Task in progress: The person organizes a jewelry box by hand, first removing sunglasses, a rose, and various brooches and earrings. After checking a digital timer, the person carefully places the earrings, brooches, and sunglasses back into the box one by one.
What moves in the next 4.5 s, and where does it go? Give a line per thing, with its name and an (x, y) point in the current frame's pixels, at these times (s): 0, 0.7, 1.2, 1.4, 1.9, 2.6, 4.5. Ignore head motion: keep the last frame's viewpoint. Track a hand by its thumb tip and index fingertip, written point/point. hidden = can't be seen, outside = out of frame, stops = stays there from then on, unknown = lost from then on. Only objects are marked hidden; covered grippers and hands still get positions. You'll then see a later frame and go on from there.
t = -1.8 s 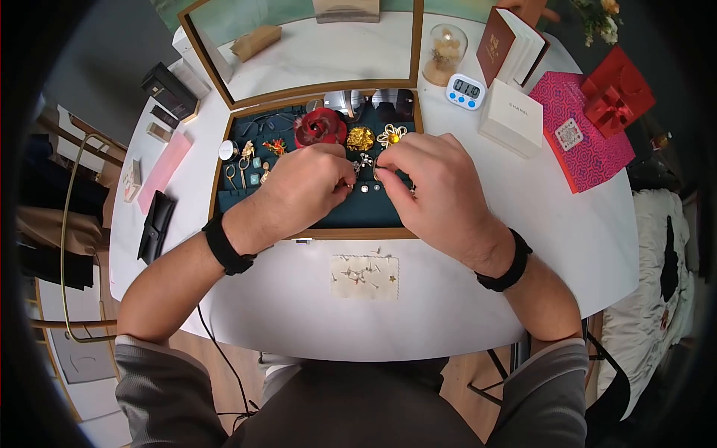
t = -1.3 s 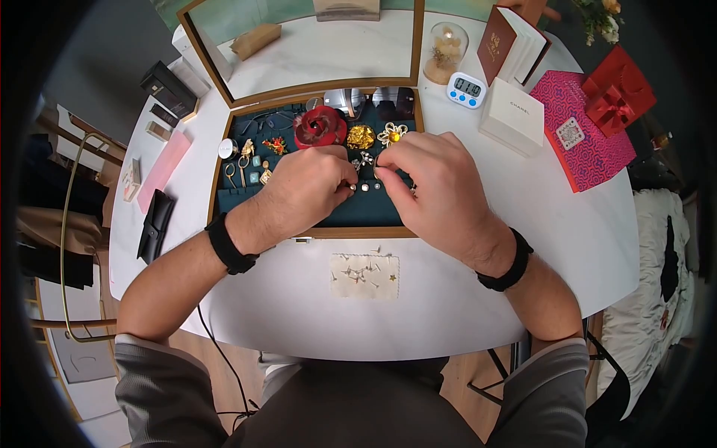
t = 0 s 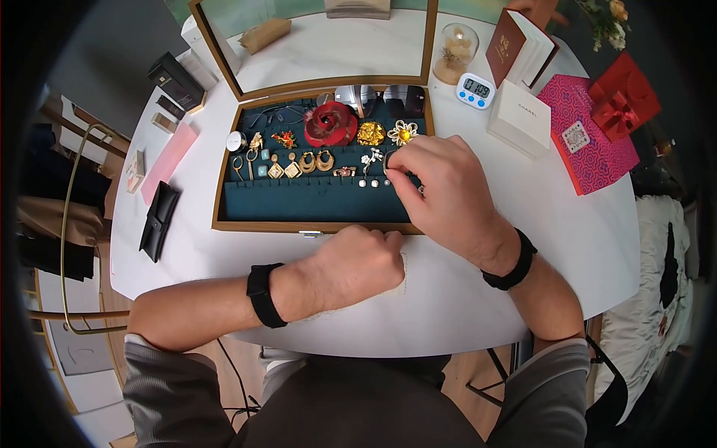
gold star stud earring: hidden (365, 176) (369, 187) (378, 177) (385, 169) (383, 170) (351, 185)
left hand: (367, 263)/(371, 257) (351, 181)/(358, 172) (360, 190)/(363, 181) (367, 187)/(370, 175) (377, 178)/(378, 167) (370, 180)/(375, 165) (340, 192)/(344, 182)
right hand: (397, 171)/(402, 173) (379, 190)/(386, 183) (377, 195)/(386, 191) (385, 183)/(397, 185) (393, 172)/(404, 178) (392, 172)/(404, 180) unknown

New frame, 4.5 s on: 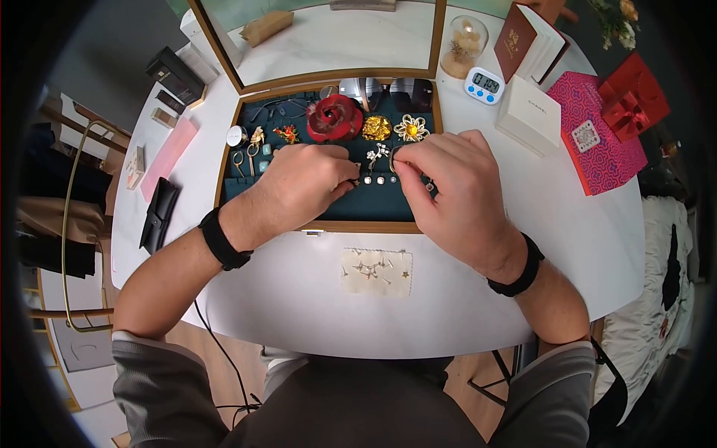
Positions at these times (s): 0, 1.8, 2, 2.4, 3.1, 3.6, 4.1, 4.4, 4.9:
gold star stud earring: (404, 274) (404, 274) (404, 274) (404, 274) (379, 208) (353, 143) (312, 157) (306, 154) (308, 145)

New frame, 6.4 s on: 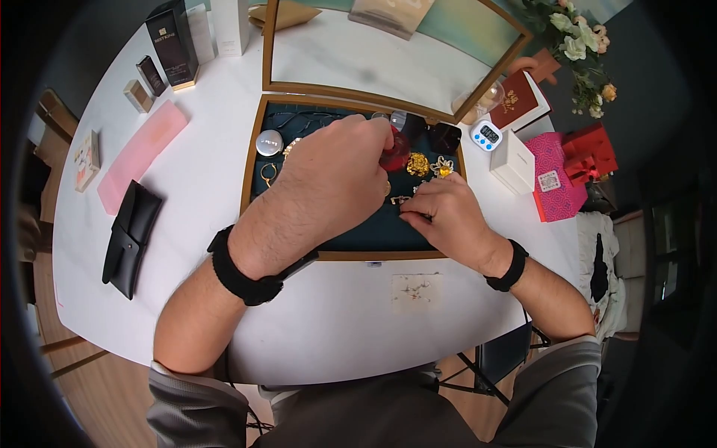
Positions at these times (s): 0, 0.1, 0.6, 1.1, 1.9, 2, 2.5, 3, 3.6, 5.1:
left hand: (363, 166)/(373, 146) (363, 167)/(374, 147) (364, 166)/(375, 147) (362, 170)/(376, 151) (375, 198)/(382, 196) (381, 216)/(388, 214) (382, 234)/(386, 229) (387, 282)/(387, 278) (385, 266)/(385, 263) (437, 266)/(446, 251)
right hand: (407, 218)/(407, 212) (406, 219)/(406, 213) (407, 222)/(406, 214) (408, 216)/(409, 217) (462, 260)/(464, 255) (461, 265)/(463, 260) (448, 285)/(450, 280) (435, 293)/(432, 290) (434, 295)/(434, 289) (451, 269)/(445, 265)

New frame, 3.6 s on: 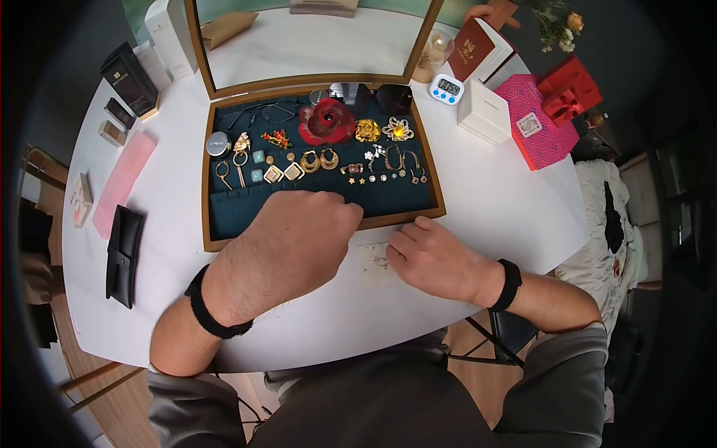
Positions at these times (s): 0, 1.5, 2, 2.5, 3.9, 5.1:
small silver stud earring: hidden (389, 223) (387, 218) (389, 220) (400, 244) (400, 221)
left hand: (333, 236)/(332, 233) (387, 229)/(396, 210) (384, 220)/(385, 214) (382, 220)/(386, 214) (376, 228)/(382, 226) (397, 232)/(396, 223)
right hand: (406, 263)/(406, 256) (404, 229)/(394, 225) (398, 226)/(392, 218) (399, 224)/(393, 218) (406, 244)/(403, 239) (410, 222)/(409, 219)

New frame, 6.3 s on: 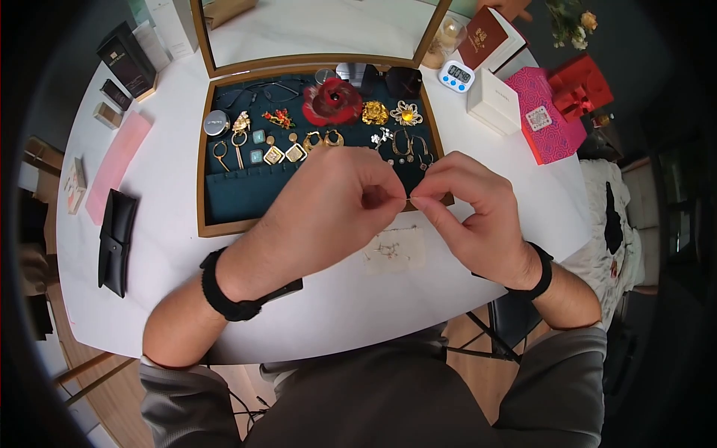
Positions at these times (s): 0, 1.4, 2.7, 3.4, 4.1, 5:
small silver stud earring: (409, 199) hidden (347, 164) (359, 121) (347, 129) (348, 163)
left hand: (390, 202)/(393, 198) (274, 88)/(286, 79) (295, 102)/(303, 93) (318, 121)/(328, 113) (333, 132)/(352, 121) (291, 190)/(325, 183)
right hand: (422, 201)/(420, 194) (355, 163)/(355, 165) (349, 161)/(358, 152) (370, 131)/(360, 117) (357, 135)/(358, 127) (354, 161)/(357, 160)

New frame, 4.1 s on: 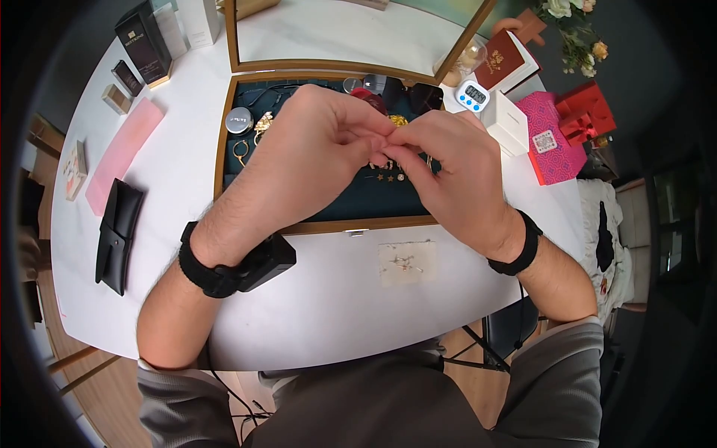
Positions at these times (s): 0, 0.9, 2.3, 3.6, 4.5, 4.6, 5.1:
small silver stud earring: (384, 143) (371, 175) stops
left hand: (373, 145)/(391, 136) (316, 198)/(349, 193) (323, 190)/(354, 184) (366, 220)/(370, 220) (352, 283)/(378, 269) (352, 283)/(378, 269) (354, 277)/(363, 274)
right hand: (396, 150)/(399, 143) (379, 173)/(382, 173) (434, 154)/(437, 152) (445, 247)/(438, 240) (412, 268)/(411, 259) (410, 268)/(411, 260) (409, 263)/(407, 256)

